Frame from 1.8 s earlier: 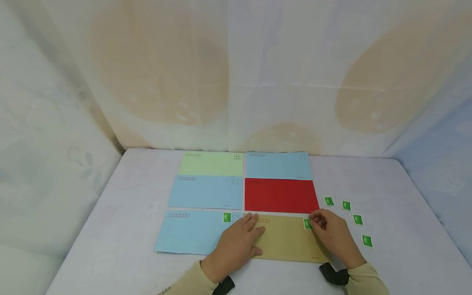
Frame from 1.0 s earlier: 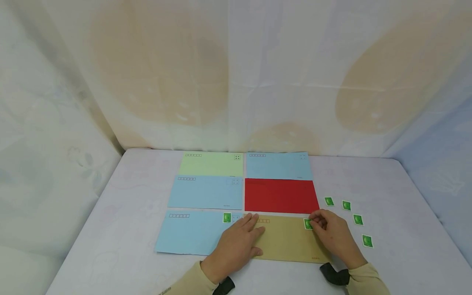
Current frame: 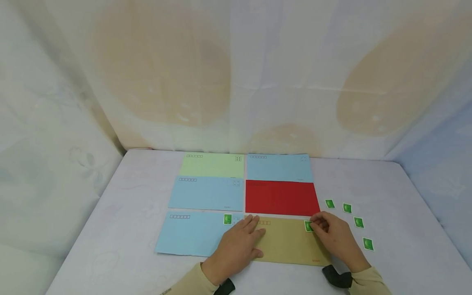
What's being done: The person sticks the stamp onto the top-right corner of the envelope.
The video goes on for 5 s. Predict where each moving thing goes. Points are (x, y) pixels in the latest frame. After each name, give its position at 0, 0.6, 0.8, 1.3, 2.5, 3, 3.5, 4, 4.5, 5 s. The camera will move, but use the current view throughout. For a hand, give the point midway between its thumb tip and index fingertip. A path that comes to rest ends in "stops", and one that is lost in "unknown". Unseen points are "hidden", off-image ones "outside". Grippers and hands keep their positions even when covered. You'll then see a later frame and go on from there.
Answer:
right hand: (315, 224) (318, 220) (318, 219) (326, 216) (358, 209) (370, 215) (378, 221) (374, 228) (372, 235) (372, 240)

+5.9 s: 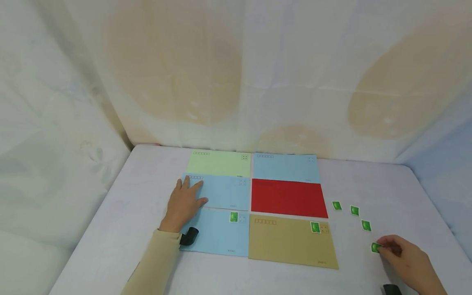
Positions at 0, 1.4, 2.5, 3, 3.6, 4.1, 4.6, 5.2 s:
green postage stamp: (375, 247) (366, 226) (331, 207) (318, 200) (298, 191) (285, 188) (274, 186) (265, 184)
right hand: (382, 247) (376, 222) (340, 204) (325, 197) (306, 188) (291, 184) (280, 183) (270, 180)

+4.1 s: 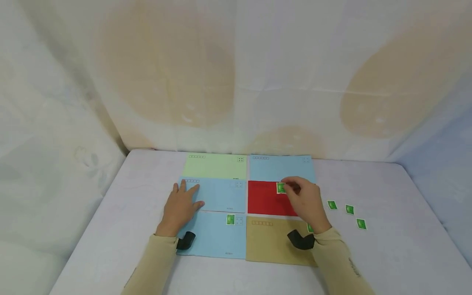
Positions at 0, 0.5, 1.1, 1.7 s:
green postage stamp: (281, 188) (270, 187) (261, 185) (251, 184)
right hand: (287, 184) (275, 184) (266, 181) (257, 179)

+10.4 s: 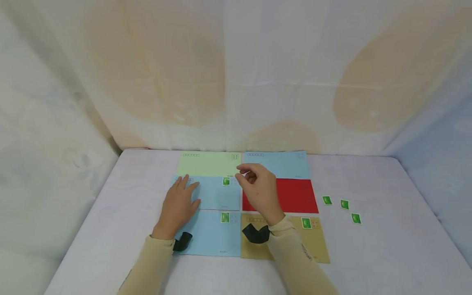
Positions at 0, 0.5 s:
left hand: (201, 193) (212, 192)
right hand: (241, 172) (256, 175)

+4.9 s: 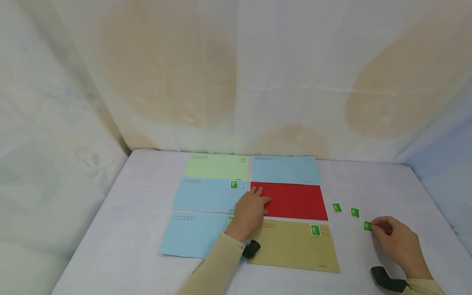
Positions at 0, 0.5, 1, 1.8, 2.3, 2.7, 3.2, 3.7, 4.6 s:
green postage stamp: (367, 226) (367, 222) (363, 217) (346, 205) (335, 198) (328, 193) (320, 189) (313, 187) (309, 185)
right hand: (378, 224) (380, 218) (375, 214) (356, 204) (345, 195) (336, 190) (330, 187) (322, 184) (317, 182)

